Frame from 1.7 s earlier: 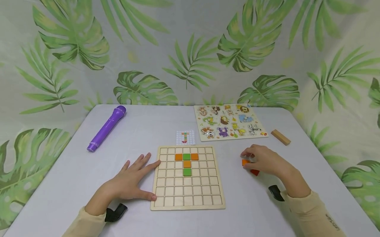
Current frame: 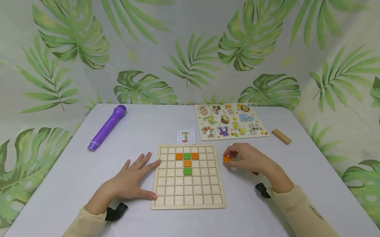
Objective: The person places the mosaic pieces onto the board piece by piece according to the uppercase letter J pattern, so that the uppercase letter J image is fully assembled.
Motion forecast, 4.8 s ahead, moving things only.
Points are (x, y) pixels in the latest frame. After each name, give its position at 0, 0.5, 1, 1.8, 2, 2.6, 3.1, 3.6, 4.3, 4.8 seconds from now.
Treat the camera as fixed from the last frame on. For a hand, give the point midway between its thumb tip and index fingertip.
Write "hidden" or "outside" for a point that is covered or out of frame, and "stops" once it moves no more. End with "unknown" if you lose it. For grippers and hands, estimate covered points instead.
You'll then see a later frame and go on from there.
orange square tile: (227, 159) (215, 162) (204, 167) (189, 178) stops
right hand: (228, 161) (216, 163) (205, 168) (191, 179) (191, 180) (190, 181) (190, 180) (197, 176) (235, 169) (252, 168)

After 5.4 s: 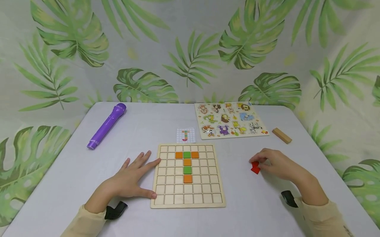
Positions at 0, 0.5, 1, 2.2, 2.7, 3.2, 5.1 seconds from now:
red quarter-circle tile: (255, 164) (254, 161) (253, 160) (232, 160) (218, 163) (207, 169) (188, 188)
right hand: (255, 164) (254, 161) (253, 161) (233, 162) (220, 165) (208, 171) (190, 189)

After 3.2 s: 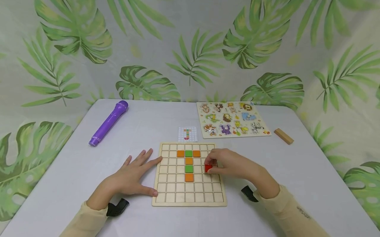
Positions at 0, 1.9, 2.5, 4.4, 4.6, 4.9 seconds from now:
red quarter-circle tile: (208, 168) (189, 187) stops
right hand: (209, 170) (191, 187) (192, 187) (256, 174) stops

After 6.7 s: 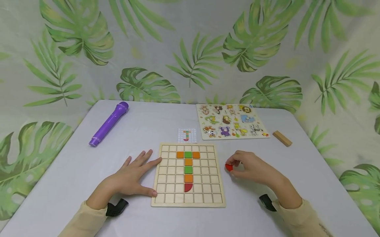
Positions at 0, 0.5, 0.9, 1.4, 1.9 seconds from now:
red quarter-circle tile: (229, 167) (206, 166) (191, 170) (181, 181) (180, 186)
right hand: (232, 168) (208, 168) (194, 172) (183, 182) (182, 186)

